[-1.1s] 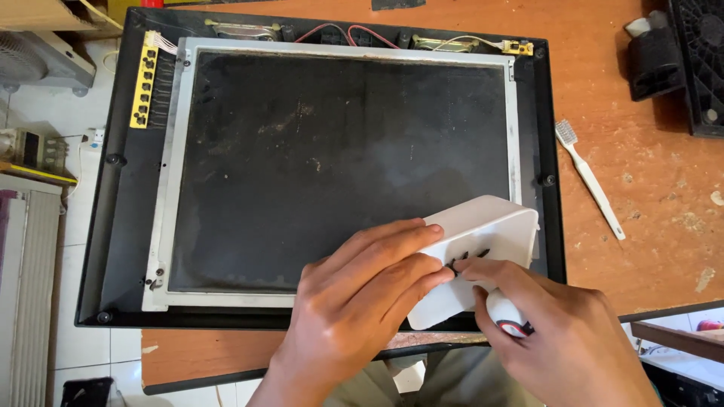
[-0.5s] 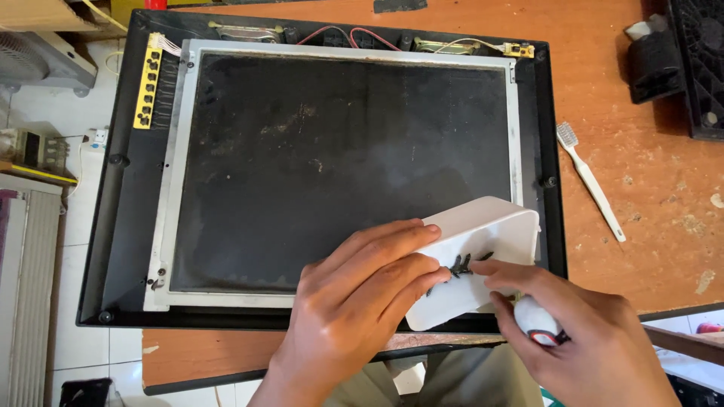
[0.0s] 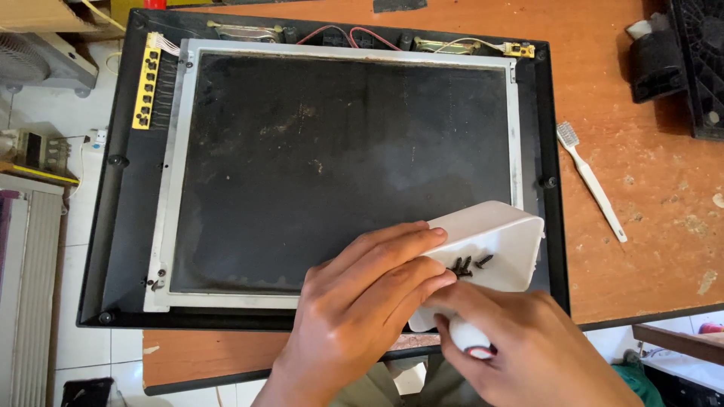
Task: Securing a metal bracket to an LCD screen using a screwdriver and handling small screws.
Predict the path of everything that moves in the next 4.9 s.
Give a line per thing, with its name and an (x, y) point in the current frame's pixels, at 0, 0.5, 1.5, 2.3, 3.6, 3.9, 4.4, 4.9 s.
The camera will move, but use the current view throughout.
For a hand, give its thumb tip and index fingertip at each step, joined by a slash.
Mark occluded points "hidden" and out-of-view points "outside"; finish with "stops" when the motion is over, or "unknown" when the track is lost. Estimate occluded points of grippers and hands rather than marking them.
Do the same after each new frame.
white plastic tray: (480, 258) (473, 255) (472, 256) (471, 254) (447, 246) (448, 244) (456, 252) (468, 256)
screwdriver with white and red handle: (469, 337) (479, 311) (476, 312) (512, 308) (516, 294) (545, 291) (568, 301) (525, 306)
bunch of small black screws: (465, 266) (461, 259) (460, 260) (456, 265) (440, 276) (444, 271) (452, 263) (462, 264)
left hand: (448, 272)/(436, 265) (448, 274)/(432, 266) (445, 270)/(431, 264) (444, 268)/(429, 261) (390, 231)/(413, 235) (391, 237)/(413, 237) (409, 273)/(420, 275) (416, 290)/(429, 294)
right hand: (449, 327)/(437, 299) (441, 302)/(441, 275) (441, 300)/(440, 274) (461, 297)/(459, 275) (464, 282)/(459, 264) (484, 275)/(485, 259) (508, 276)/(519, 267) (479, 284)/(489, 269)

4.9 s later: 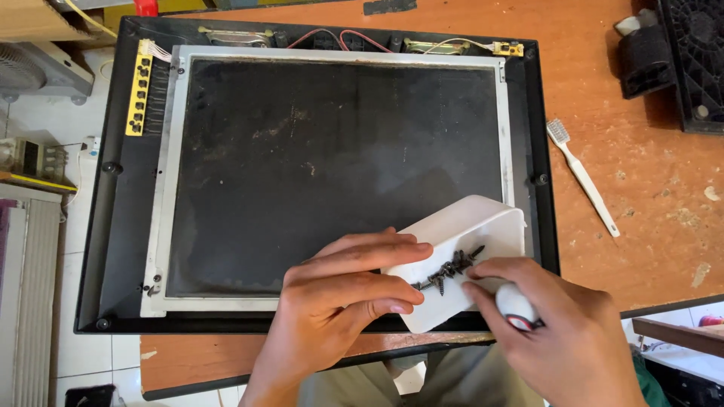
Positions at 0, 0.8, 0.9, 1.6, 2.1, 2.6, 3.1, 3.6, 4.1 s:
white plastic tray: (457, 260) (454, 265) (455, 266) (457, 262) (456, 258) (453, 255) (456, 258) (452, 258) (447, 236)
screwdriver with white and red handle: (517, 308) (481, 283) (484, 281) (536, 311) (522, 298) (510, 291) (494, 294) (511, 298) (560, 291)
bunch of small black screws: (451, 268) (439, 281) (440, 280) (452, 273) (449, 271) (449, 270) (449, 271) (449, 271) (458, 269)
left hand: (405, 295)/(419, 298) (408, 296)/(421, 303) (409, 296)/(422, 302) (412, 290)/(421, 285) (413, 289)/(422, 283) (412, 285)/(420, 281) (414, 289)/(423, 284) (414, 286)/(422, 285) (403, 256)/(410, 253)
right hand: (472, 286)/(481, 271) (459, 275)/(468, 267) (459, 277)/(469, 269) (490, 303)/(479, 281) (490, 296)/(467, 268) (491, 300)/(463, 256) (480, 304)/(460, 251) (475, 298)/(471, 300) (496, 284)/(493, 279)

